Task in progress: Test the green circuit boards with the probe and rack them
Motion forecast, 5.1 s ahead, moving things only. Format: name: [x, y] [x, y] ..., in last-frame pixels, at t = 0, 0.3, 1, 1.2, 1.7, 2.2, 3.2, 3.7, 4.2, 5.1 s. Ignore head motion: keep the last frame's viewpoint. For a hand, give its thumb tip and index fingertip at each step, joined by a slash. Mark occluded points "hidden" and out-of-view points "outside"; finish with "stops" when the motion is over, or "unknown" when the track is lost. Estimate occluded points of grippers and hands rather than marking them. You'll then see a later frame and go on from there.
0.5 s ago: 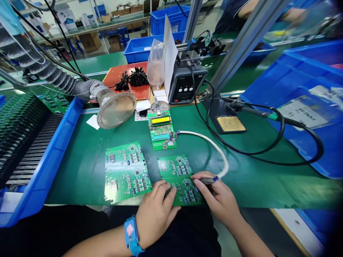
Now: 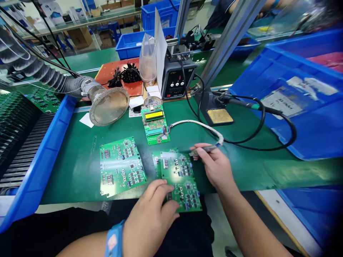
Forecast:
test probe with white cable: [206, 149] [192, 145] [184, 147] [185, 147] [186, 147] [185, 148] [184, 148] [184, 148] [194, 152] [197, 169]
green circuit board: [181, 184] [138, 168] [123, 164] stops
left hand: [173, 207]/[175, 206] [125, 198]/[128, 193] [115, 189]/[118, 180] [115, 190]/[117, 180] [110, 190]/[112, 180] [108, 187]/[103, 181] [183, 197]/[180, 182] [170, 166]/[173, 163] stops
right hand: [196, 148]/[194, 147] [182, 145]/[181, 144] [177, 148]/[176, 148] [176, 148]/[176, 148] [177, 149]/[176, 148] [177, 149]/[175, 149] [177, 150]/[175, 148] [177, 149]/[175, 148] [183, 153]/[181, 150] [187, 169]/[185, 168]

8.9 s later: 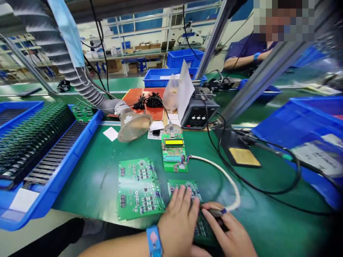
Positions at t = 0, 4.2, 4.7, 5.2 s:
blue tray with black slotted racks: [46, 146] [55, 148] [58, 159] [43, 166]
bunch of green circuit boards: hidden [128, 164] [98, 142] [73, 123]
left hand: outside/[201, 201] [26, 201]/[19, 209] outside outside/[7, 152]

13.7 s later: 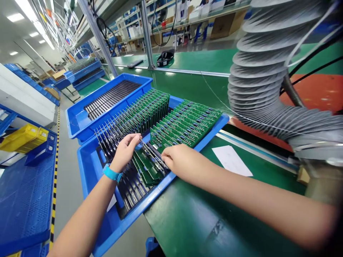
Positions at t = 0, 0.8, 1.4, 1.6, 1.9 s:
left hand: [141, 136]/[141, 136] [141, 138]/[141, 139] [132, 143]/[136, 138] [135, 143]/[137, 138] [141, 140]/[138, 138]
right hand: [163, 156]/[164, 167] [163, 150]/[167, 153] [168, 153]/[167, 160] [162, 154]/[161, 159] [162, 148]/[167, 152]

